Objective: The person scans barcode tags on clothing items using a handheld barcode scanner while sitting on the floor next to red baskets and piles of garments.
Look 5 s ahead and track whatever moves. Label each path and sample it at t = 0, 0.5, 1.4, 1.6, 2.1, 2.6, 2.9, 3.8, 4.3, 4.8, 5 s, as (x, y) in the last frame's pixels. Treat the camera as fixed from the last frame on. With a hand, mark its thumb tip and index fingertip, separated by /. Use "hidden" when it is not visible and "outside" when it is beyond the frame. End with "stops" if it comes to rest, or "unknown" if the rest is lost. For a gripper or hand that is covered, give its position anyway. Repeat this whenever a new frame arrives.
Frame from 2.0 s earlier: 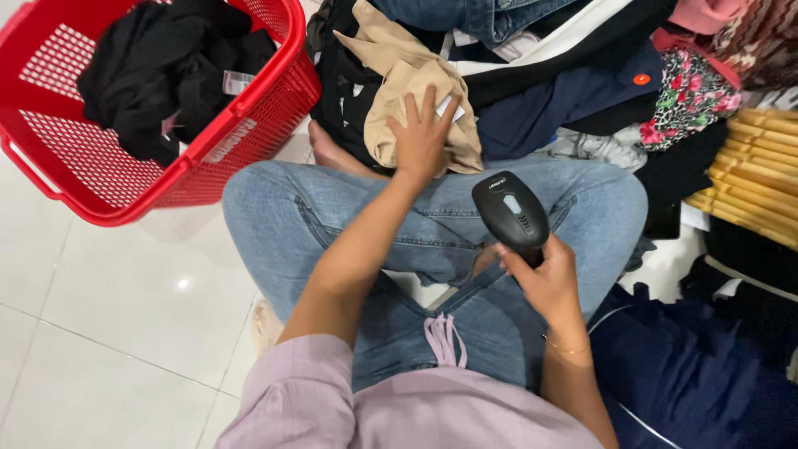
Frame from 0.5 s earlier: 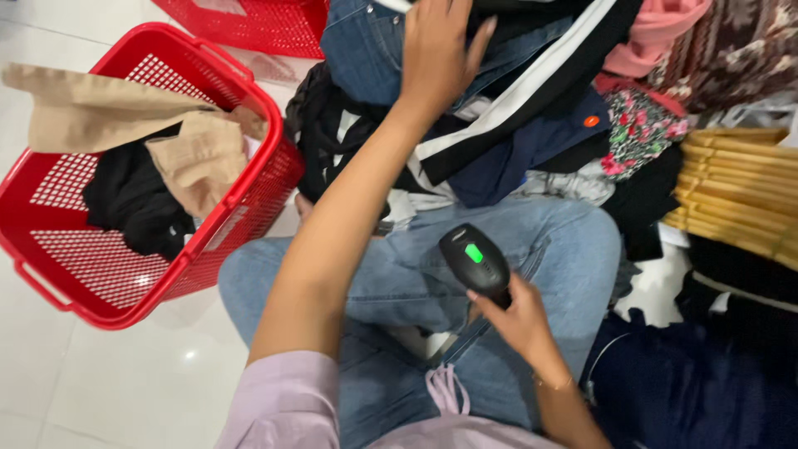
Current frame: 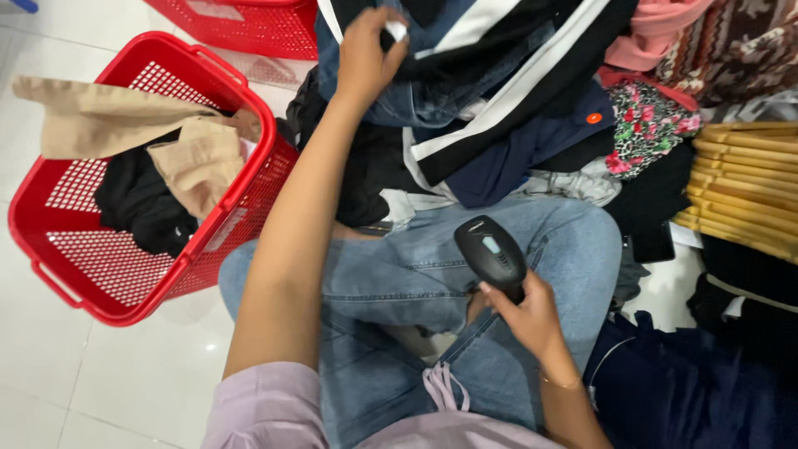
black handheld barcode scanner: (491, 253) (454, 265) (427, 255) (428, 257) (437, 264) (472, 262) (478, 265) (468, 270) (467, 264) (446, 271) (444, 271)
black trousers with white stripe: (505, 81) (436, 119) (433, 133) (433, 133) (431, 130) (449, 125) (457, 114) (472, 179) (383, 189) (238, 199) (168, 204)
left hand: (411, 43)/(412, 25) (372, 208)/(385, 177) (373, 202)/(401, 187) (372, 201)/(401, 187) (371, 198)/(400, 185) (440, 69)/(410, 51) (447, 80)/(433, 37) (399, 261)/(455, 202) (343, 222)/(329, 181) unknown
right hand: (484, 294)/(493, 283) (454, 305)/(465, 298) (428, 292)/(433, 272) (429, 295)/(435, 276) (439, 303)/(443, 281) (470, 303)/(481, 286) (473, 305)/(482, 287) (467, 312)/(475, 293) (467, 308)/(477, 297) (448, 313)/(456, 303) (446, 311)/(455, 307)

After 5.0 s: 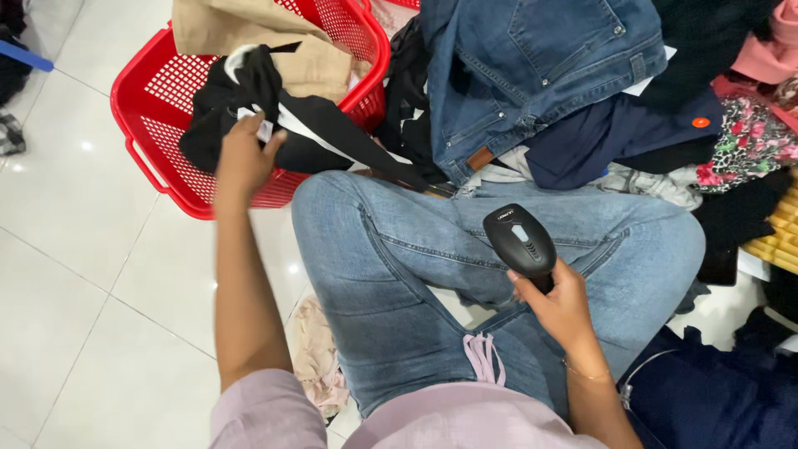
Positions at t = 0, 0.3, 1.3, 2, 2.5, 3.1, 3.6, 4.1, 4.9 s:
black handheld barcode scanner: (520, 242) (523, 243) (509, 241) (531, 241) (554, 234) (537, 242) (535, 243) (546, 221) (544, 220)
black trousers with white stripe: (274, 112) (267, 110) (286, 82) (285, 116) stops
blue denim jeans: (530, 75) (530, 75) (530, 75) (530, 75) (490, 64) (466, 78) (466, 89) stops
left hand: (277, 136)/(258, 109) (319, 175)/(352, 133) (317, 76)/(292, 31) (555, 101)/(596, 52) (563, 75)/(539, 82) (497, 162)/(504, 142) (494, 166)/(503, 163) (489, 170)/(505, 172) (488, 163)/(504, 164)
right hand: (513, 281)/(523, 280) (517, 281)/(527, 282) (503, 282)/(512, 254) (522, 280)/(531, 257) (543, 274)/(552, 264) (523, 282)/(540, 264) (522, 280)/(536, 267) (530, 263)/(547, 253) (532, 256)/(541, 249)

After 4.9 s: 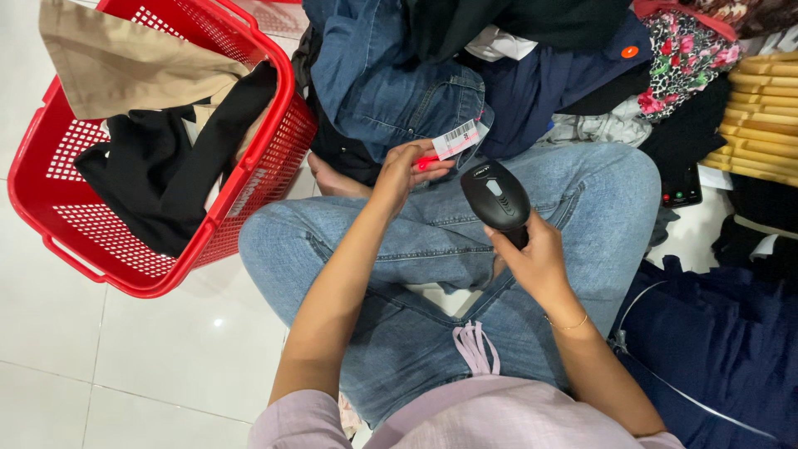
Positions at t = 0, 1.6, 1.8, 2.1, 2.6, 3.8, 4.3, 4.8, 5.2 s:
black handheld barcode scanner: (496, 197) (547, 201) (545, 203) (557, 205) (600, 216) (607, 217) (629, 210) (628, 211) (632, 205)
blue denim jeans: (387, 81) hidden (73, 107) (142, 145) stops
black smartphone: (680, 186) (680, 186) (680, 186) (680, 186) (680, 186) (680, 186) (681, 174) (682, 169) (698, 190)
small black garment: (688, 130) (688, 130) (688, 130) (688, 130) (693, 125) (688, 91) (732, 87) stops
right hand: (493, 236)/(501, 227) (535, 244)/(546, 240) (532, 246)/(545, 240) (541, 248)/(557, 250) (579, 256)/(589, 260) (589, 251)/(592, 259) (611, 242)/(607, 254) (608, 243)/(609, 249) (614, 238)/(610, 247)

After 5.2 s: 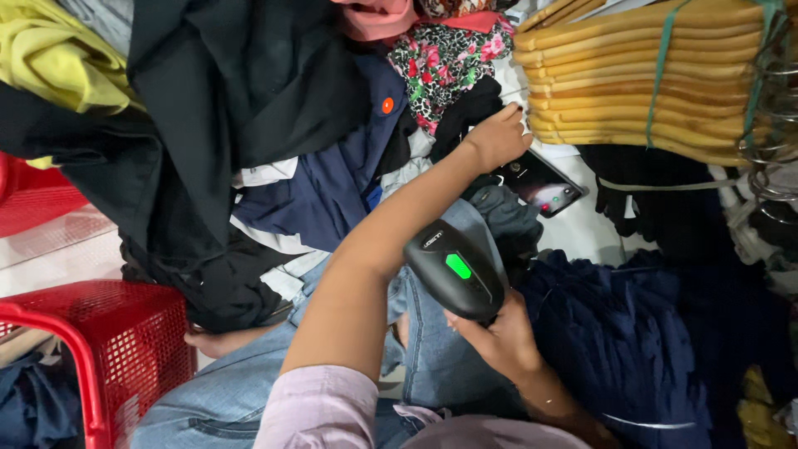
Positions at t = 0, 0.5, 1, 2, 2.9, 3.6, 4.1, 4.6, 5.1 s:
black handheld barcode scanner: (455, 269) (458, 270) (465, 271) (466, 271) (466, 269) (466, 269) (471, 268) stops
black smartphone: (539, 181) (586, 159) (610, 159) (602, 151) (608, 152) (603, 152) stops
left hand: (526, 144)/(527, 143) (599, 164)/(610, 154) (647, 169)/(658, 144) (574, 185)/(547, 169) (611, 171)/(554, 182) (565, 189)/(550, 164) (581, 177)/(550, 161) (584, 167)/(561, 134) (584, 164)/(553, 145)
right hand: (449, 317)/(451, 328) (450, 316)/(454, 321) (460, 314)/(460, 329) (457, 320)/(465, 325) (459, 318)/(463, 312) (460, 317)/(461, 323) (461, 317)/(463, 307) (463, 313)/(470, 314) (464, 315)/(471, 319)

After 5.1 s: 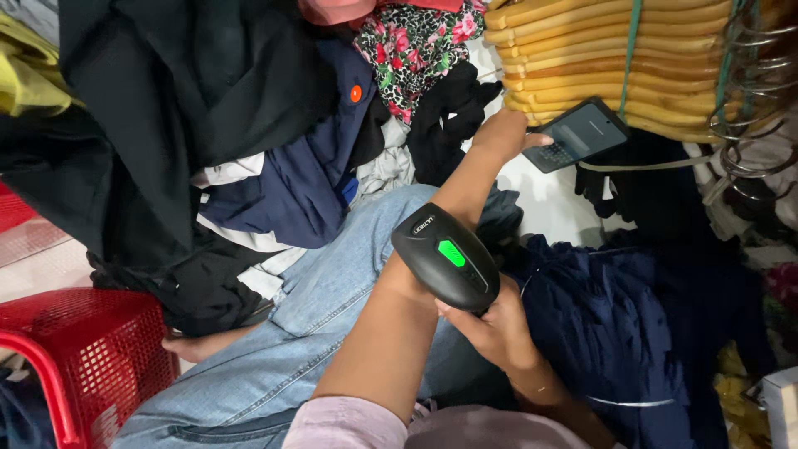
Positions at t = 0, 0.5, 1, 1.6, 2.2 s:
left hand: (560, 147)/(530, 128) (563, 162)/(525, 149) (561, 169)/(520, 128) (558, 175)/(521, 131) (536, 145)/(516, 128)

